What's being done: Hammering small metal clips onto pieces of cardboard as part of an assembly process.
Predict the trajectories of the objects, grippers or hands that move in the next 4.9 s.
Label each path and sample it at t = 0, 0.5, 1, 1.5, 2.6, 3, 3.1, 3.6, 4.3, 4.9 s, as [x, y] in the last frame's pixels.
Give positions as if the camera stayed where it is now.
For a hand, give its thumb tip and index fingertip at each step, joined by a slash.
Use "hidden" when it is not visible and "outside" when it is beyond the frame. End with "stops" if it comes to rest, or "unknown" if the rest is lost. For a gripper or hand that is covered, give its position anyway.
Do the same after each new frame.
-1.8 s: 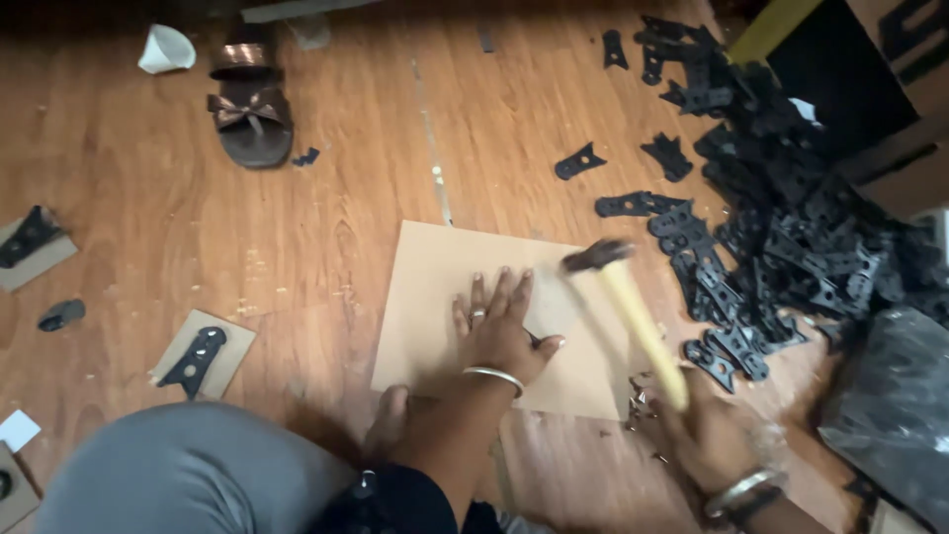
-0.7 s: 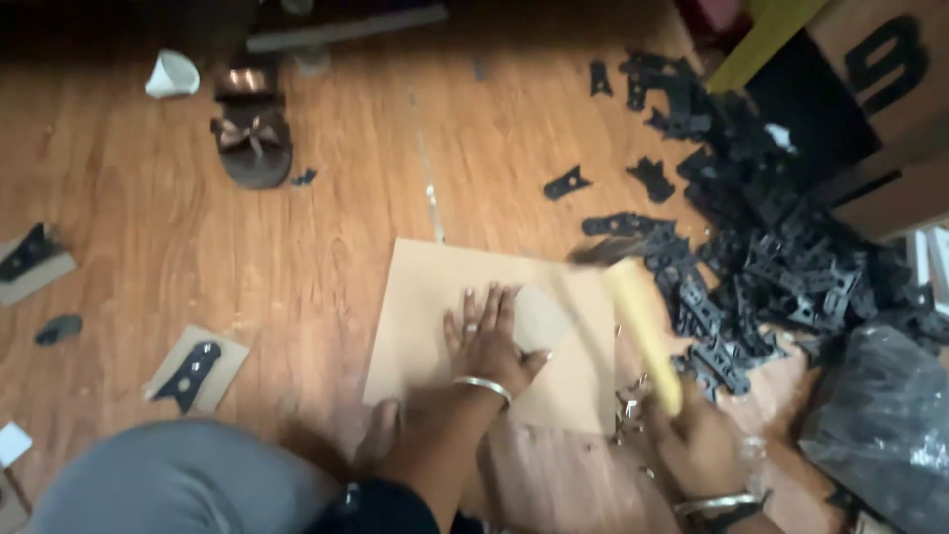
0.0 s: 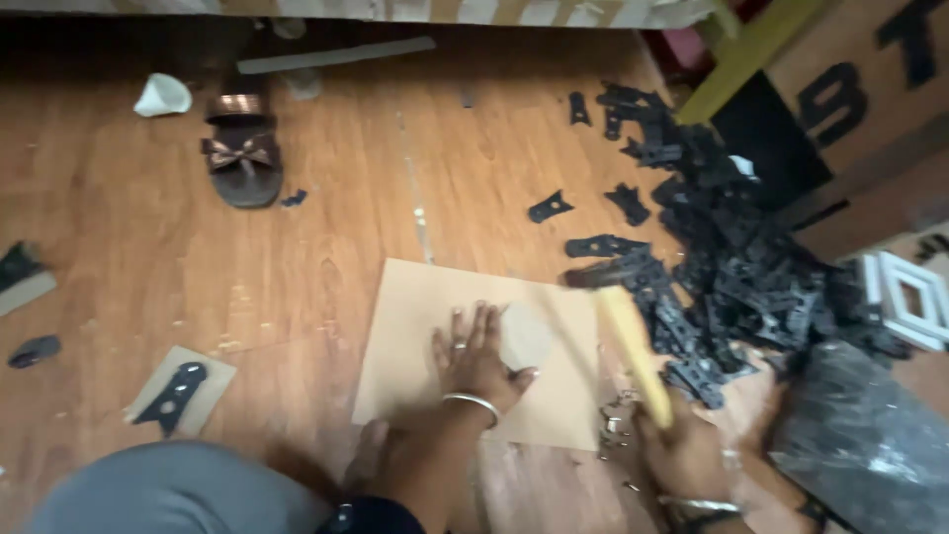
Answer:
wooden-handled hammer: [629, 341] [609, 337] [678, 377] [717, 377] stops
cardboard square with attached clip: [523, 338] [522, 327] [454, 289] hidden hidden [24, 480] stops
small cardboard square: hidden hidden hidden hidden [538, 350] [530, 353] [525, 353] [518, 363] [510, 355] [511, 355]
black clip: hidden hidden hidden hidden hidden hidden hidden [578, 352] [511, 363] [510, 364]
left hand: [534, 369]/[493, 301] [538, 368]/[487, 299] [475, 301]/[451, 302] [349, 359]/[318, 353] [462, 405]/[429, 382] [521, 386]/[501, 317] [513, 394]/[502, 322] [485, 383]/[499, 332] [488, 362]/[470, 340] [487, 359]/[477, 342]
right hand: [641, 416]/[656, 396] [619, 408]/[638, 399] [655, 397]/[659, 403] [851, 474]/[869, 482] [675, 376]/[682, 379] [666, 397]/[682, 400] [671, 396]/[687, 397] [588, 372]/[590, 367] [530, 374]/[532, 376] [525, 366]/[527, 369]

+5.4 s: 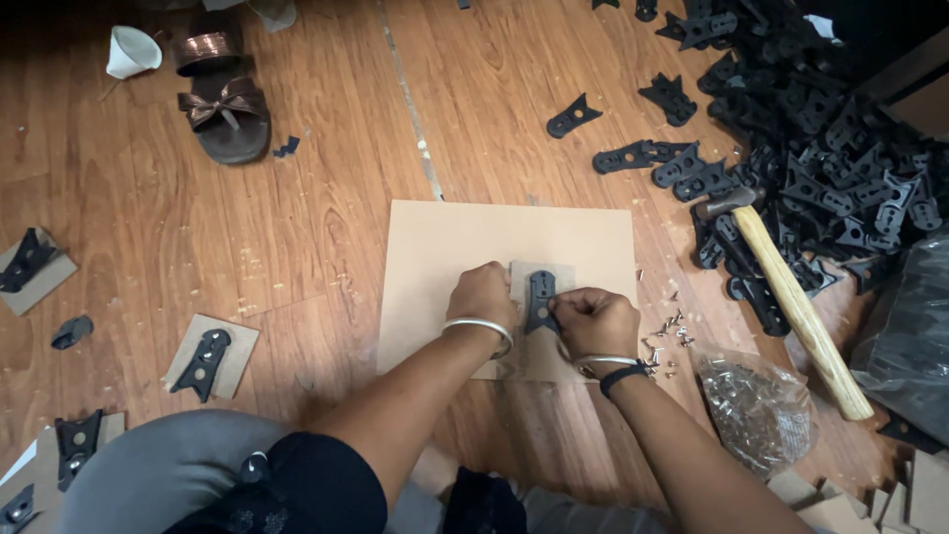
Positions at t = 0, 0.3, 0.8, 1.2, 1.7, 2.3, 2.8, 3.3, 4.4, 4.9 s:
left hand: [509, 302]/[505, 285] [508, 300]/[507, 285] [533, 304]/[504, 284] [540, 305]/[504, 284] stops
right hand: [557, 302]/[562, 303] [556, 302]/[561, 304] [558, 301]/[559, 301] [558, 301]/[559, 303] [561, 302]/[559, 304] [559, 304]/[560, 306] [674, 290]/[673, 285] [688, 297]/[687, 291] [581, 318]/[579, 315] [578, 313]/[577, 310]

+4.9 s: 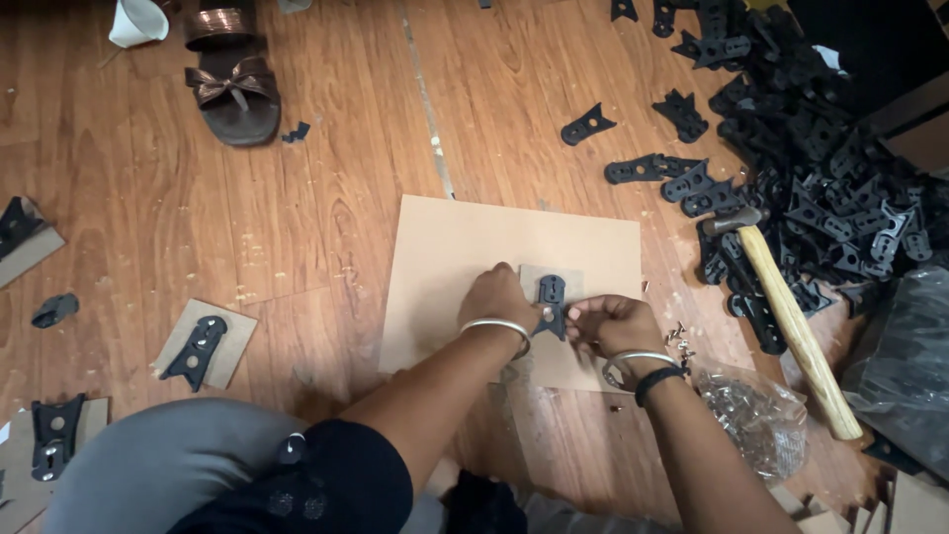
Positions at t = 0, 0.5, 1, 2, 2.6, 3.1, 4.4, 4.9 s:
wooden-handled hammer: [790, 319] [790, 319] [790, 319] [790, 319] [790, 319] [790, 319] [646, 329] [670, 291]
small metal rivet: [572, 313] [574, 309] [586, 303] [562, 279] [551, 277] hidden hidden [560, 281]
right hand: [573, 317]/[573, 315] [580, 315]/[576, 309] [586, 310]/[585, 305] [566, 276]/[563, 280] [556, 277]/[561, 277] [560, 272]/[556, 275] [668, 378]/[673, 368] [667, 360]/[672, 358]

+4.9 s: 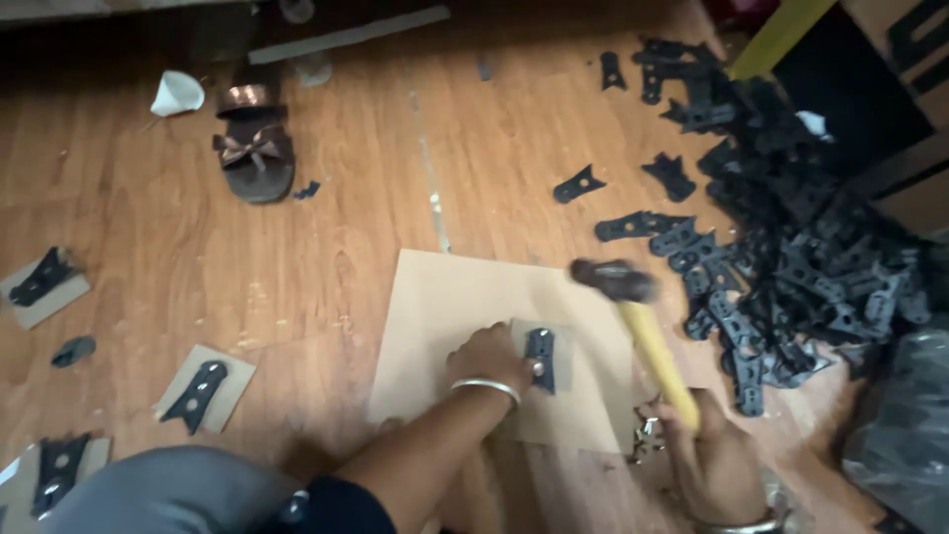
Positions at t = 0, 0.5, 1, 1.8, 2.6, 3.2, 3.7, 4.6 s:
wooden-handled hammer: [649, 344] [621, 365] [677, 343] [697, 288] [689, 304] stops
right hand: [652, 414]/[660, 411] [655, 419]/[674, 409] [662, 426]/[673, 426] [693, 346]/[706, 347] [631, 336]/[643, 336] [551, 347]/[549, 336] [554, 345]/[553, 349] [556, 349]/[550, 349]

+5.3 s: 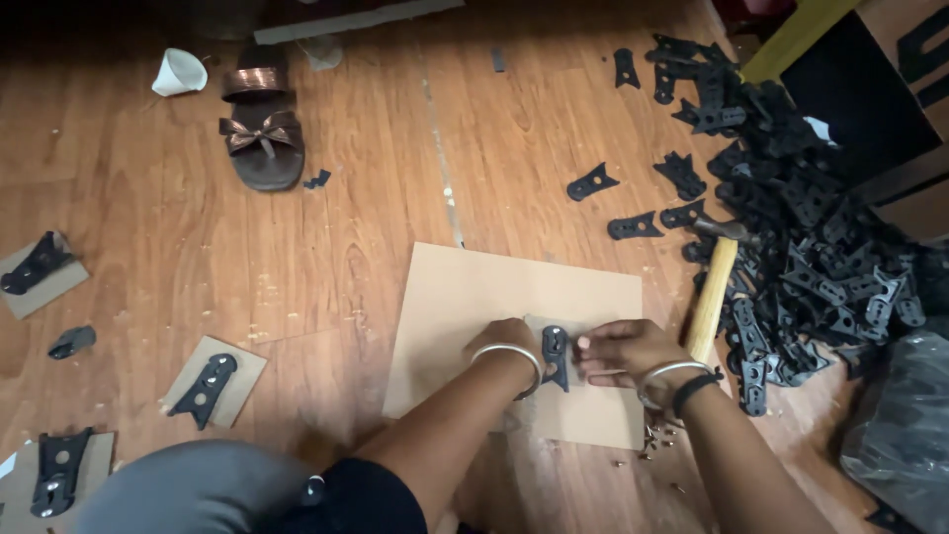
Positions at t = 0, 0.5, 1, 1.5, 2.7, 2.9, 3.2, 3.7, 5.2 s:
wooden-handled hammer: [710, 304] [718, 313] [661, 390] [699, 370] [612, 394] [667, 345] [627, 383] [685, 364] [645, 357]
small cardboard square: [555, 352] [552, 351] [547, 347] [556, 345] [551, 353] [552, 336] [551, 342] [548, 332] [553, 341]
black clip: [555, 357] [550, 356] [546, 351] [555, 349] [549, 359] [551, 341] [551, 347] [547, 337] hidden
left hand: [553, 371]/[516, 345] [547, 373]/[514, 344] [534, 378]/[504, 357] [547, 378]/[504, 359] [539, 373]/[516, 374] [541, 368]/[521, 374] [540, 367]/[520, 372] [534, 362]/[520, 370] [590, 381]/[544, 308]
right hand: [580, 344]/[581, 343] [697, 336]/[703, 341] [684, 457]/[686, 452] [691, 431]/[693, 428] [666, 445]/[668, 434] [666, 420]/[668, 422] [666, 443]/[671, 428] [668, 419]/[672, 413] [590, 395]/[612, 392]

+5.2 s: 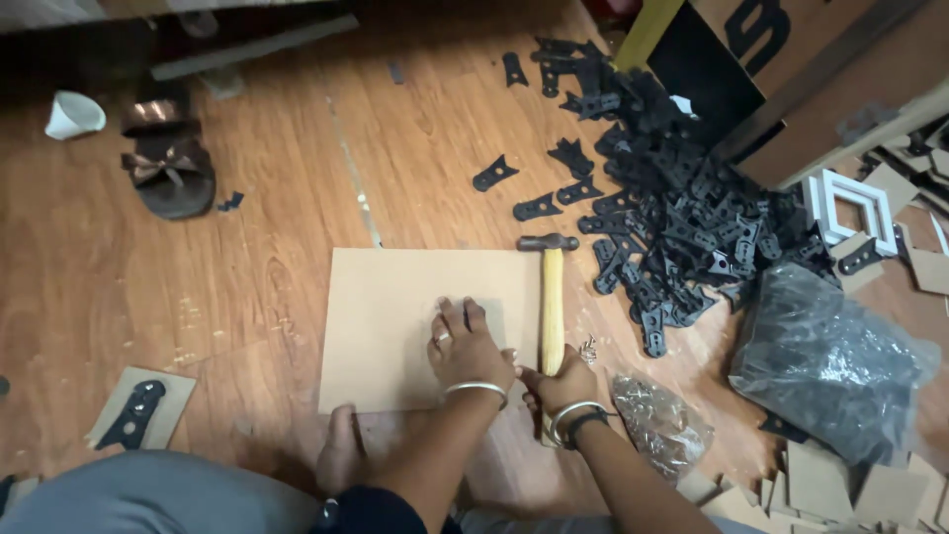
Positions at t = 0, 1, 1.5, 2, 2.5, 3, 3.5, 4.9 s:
wooden-handled hammer: [552, 323] [652, 274] [523, 317] [535, 314] [490, 338] [521, 309] [503, 322] [489, 334]
small cardboard square: [477, 326] [438, 325] [443, 317] [444, 313] [440, 314] [437, 316] [435, 319] [438, 309]
left hand: [516, 357]/[465, 298] [428, 314]/[408, 277] [451, 354]/[405, 297] [453, 352]/[405, 296] [452, 358]/[405, 298] [447, 355]/[403, 297] [442, 354]/[400, 296] [448, 348]/[404, 288]
right hand: [519, 370]/[539, 364] [596, 368]/[616, 367] [521, 368]/[538, 373] [523, 356]/[542, 339] [503, 365]/[528, 369] [518, 352]/[532, 356] [508, 354]/[524, 358] [494, 376]/[514, 374]

